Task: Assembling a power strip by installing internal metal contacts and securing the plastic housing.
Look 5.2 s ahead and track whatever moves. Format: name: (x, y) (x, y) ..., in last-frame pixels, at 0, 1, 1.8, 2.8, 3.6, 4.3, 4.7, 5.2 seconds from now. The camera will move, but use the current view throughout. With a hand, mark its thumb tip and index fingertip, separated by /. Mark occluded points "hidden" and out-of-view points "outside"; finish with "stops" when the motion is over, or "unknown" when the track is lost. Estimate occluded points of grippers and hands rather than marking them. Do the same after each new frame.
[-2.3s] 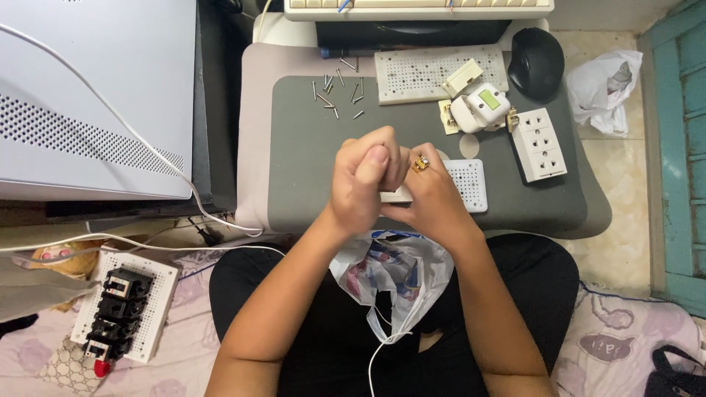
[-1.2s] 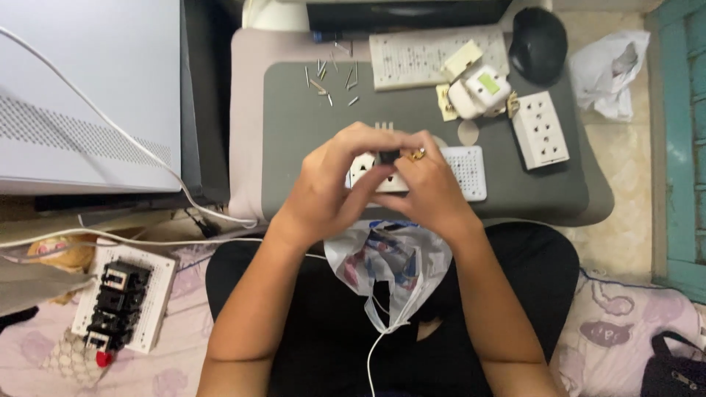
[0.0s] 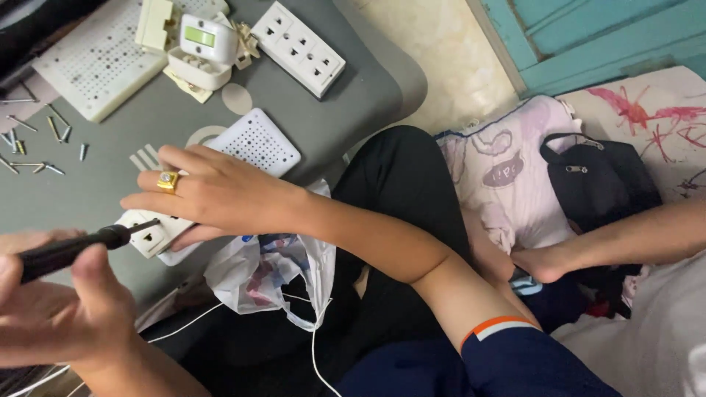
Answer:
black-handled screwdriver: (68, 253) (111, 193) (250, 120) (322, 108) (260, 97) (261, 130) (281, 160) (293, 170)
white perforated mounting board: (240, 160) (315, 188) (375, 176) (385, 196) (356, 175) stops
cream three-outlet socket block: (158, 226) (348, 159) hidden (394, 154) (325, 171) (328, 170) stops
left hand: (86, 250)/(14, 272) (51, 215)/outside (267, 122)/(266, 110) (307, 121)/(307, 112) (253, 114)/(264, 92) (270, 131)/(288, 120) (310, 159)/(296, 169) (318, 175)/(299, 173)
right hand: (175, 250)/(132, 199) (345, 183)/(344, 121) (383, 146)/(329, 160) (385, 178)/(391, 118) (314, 202)/(311, 140) (312, 203)/(316, 140) (316, 195)/(314, 142) (315, 196)/(313, 140)

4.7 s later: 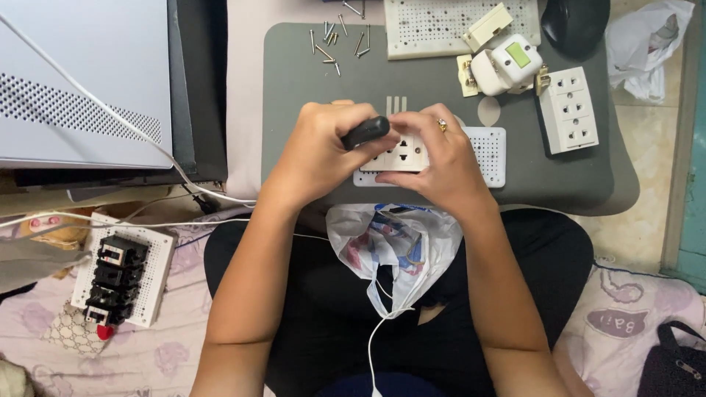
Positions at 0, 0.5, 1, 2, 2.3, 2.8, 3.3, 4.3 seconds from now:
black-handled screwdriver: (364, 132) (373, 144) (340, 123) (380, 123) (392, 123) (391, 134) (394, 134) (323, 60)
white perforated mounting board: (430, 158) (431, 158) (432, 158) (429, 157) (428, 156) (429, 156) (429, 156) (471, 185)
left hand: (392, 136)/(378, 144) (395, 154)/(380, 148) (376, 129)/(337, 82) (413, 134)/(403, 123) (406, 128)/(400, 109) (403, 150)/(403, 110) (391, 133)/(408, 118) (321, 73)/(321, 27)
right hand: (378, 175)/(392, 120) (377, 176)/(392, 118) (373, 186)/(389, 136) (374, 183)/(395, 130) (373, 184)/(399, 137) (374, 183)/(395, 134) (373, 180)/(394, 113) (522, 141)/(461, 114)

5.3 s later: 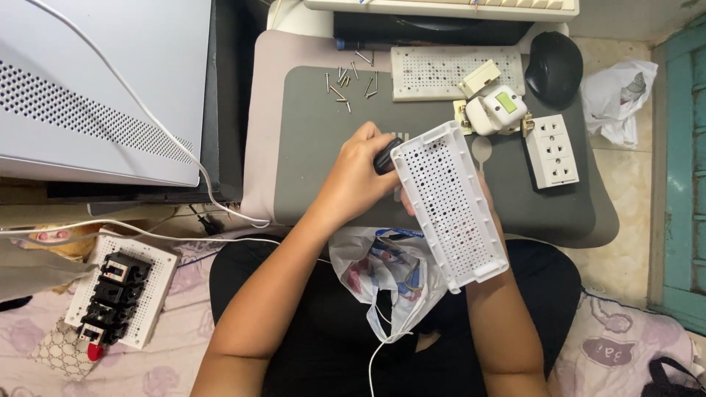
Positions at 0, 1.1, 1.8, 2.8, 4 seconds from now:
black-handled screwdriver: (385, 158) (333, 86) (338, 87) (360, 94) (390, 175)
white perforated mounting board: (449, 206) (432, 216) (429, 193) (430, 191) (470, 192)
cream three-outlet socket block: hidden (451, 178) (401, 184) (402, 182) (407, 181)
left hand: (406, 168)/(395, 160) (317, 105)/(340, 72) (334, 98)/(332, 91) (358, 107)/(349, 96) (376, 183)/(383, 173)
right hand: (439, 140)/(414, 121) (432, 194)/(453, 149) (380, 207)/(388, 160) (381, 202)/(385, 158) (380, 195)/(404, 153)

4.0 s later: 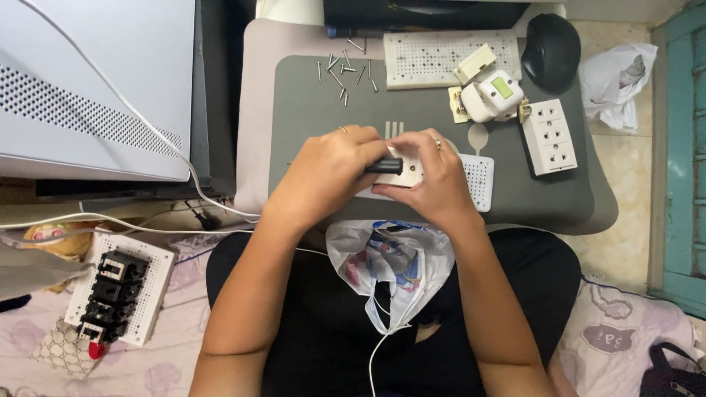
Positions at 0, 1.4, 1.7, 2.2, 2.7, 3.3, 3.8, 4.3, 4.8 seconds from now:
black-handled screwdriver: (382, 167) (376, 148) (370, 140) (388, 156) (380, 152) (374, 150) hidden hidden hidden
white perforated mounting board: (463, 182) (461, 182) (424, 182) stops
left hand: (368, 175)/(375, 164) (408, 145)/(399, 111) (390, 136)/(399, 98) (399, 152)/(410, 136) (400, 162)/(405, 135) (383, 147)/(395, 126) (402, 152)/(409, 143) (391, 154)/(411, 153) (395, 156)/(416, 158)
right hand: (373, 187)/(396, 143) (369, 193)/(384, 162) (370, 196)/(380, 167) (372, 196)/(390, 170) (370, 194)/(384, 165) (370, 194)/(380, 165) (369, 197)/(385, 158) (369, 197)/(382, 152) (369, 196)/(385, 158)

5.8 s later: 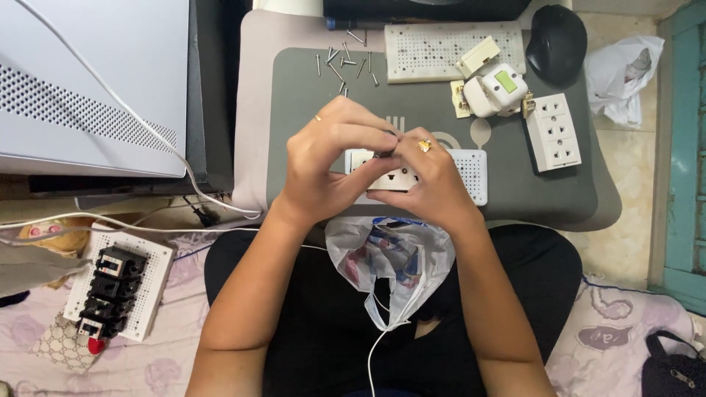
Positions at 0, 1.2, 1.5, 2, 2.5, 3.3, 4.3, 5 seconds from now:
black-handled screwdriver: (384, 152) (381, 152) (381, 155) (380, 154) (295, 75) (289, 113) stops
white perforated mounting board: (421, 176) (421, 177) (421, 178) (420, 177) (416, 177) (409, 170) (388, 163) (384, 166)
cream three-outlet socket block: (390, 174) (390, 174) (390, 175) (388, 174) (390, 170) (379, 177) (378, 192) (378, 197)
white switch with green rocker: (504, 84) (504, 84) (504, 84) (504, 84) (504, 84) (504, 84) (501, 92) (417, 133)
left hand: (403, 158)/(387, 146) (396, 155)/(402, 142) (399, 157)/(400, 138) (395, 155)/(406, 138) (293, 99)/(294, 55) (380, 201)/(356, 171) (384, 134)/(381, 129) (415, 172)/(420, 110)
right hand: (368, 193)/(380, 145) (374, 196)/(381, 157) (373, 197)/(379, 156) (375, 195)/(380, 155) (392, 199)/(395, 152) (482, 128)/(482, 103) (489, 120)/(502, 103) (400, 155)/(436, 119)

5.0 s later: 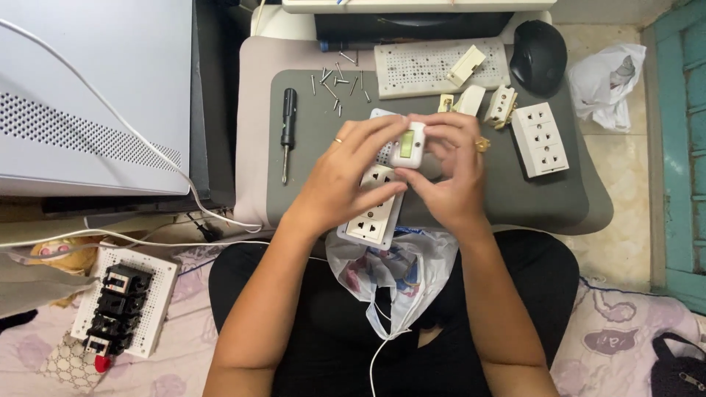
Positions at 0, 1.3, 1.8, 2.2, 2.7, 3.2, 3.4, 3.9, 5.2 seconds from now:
white perforated mounting board: (377, 176) (395, 157) (400, 161) stops
cream three-outlet socket block: (373, 206) (387, 200) (392, 211) stops
white switch with green rocker: (407, 144) (383, 134) (390, 149) (389, 156) (396, 155) (397, 154) (397, 154) (402, 153) (401, 149)
left hand: (408, 181)/(408, 124) (381, 141)/(371, 120) (393, 159)/(390, 122) (398, 171)/(387, 133) (394, 168)/(391, 130) (394, 168)/(392, 128) (394, 168)/(392, 128) (344, 126)/(355, 111) (310, 96)/(338, 66)
right hand: (392, 165)/(424, 131) (414, 155)/(408, 126) (427, 149)/(422, 112) (420, 160)/(422, 115) (404, 177)/(417, 115) (401, 174)/(418, 114) (401, 173)/(417, 115) (404, 169)/(415, 118) (403, 158)/(408, 116)

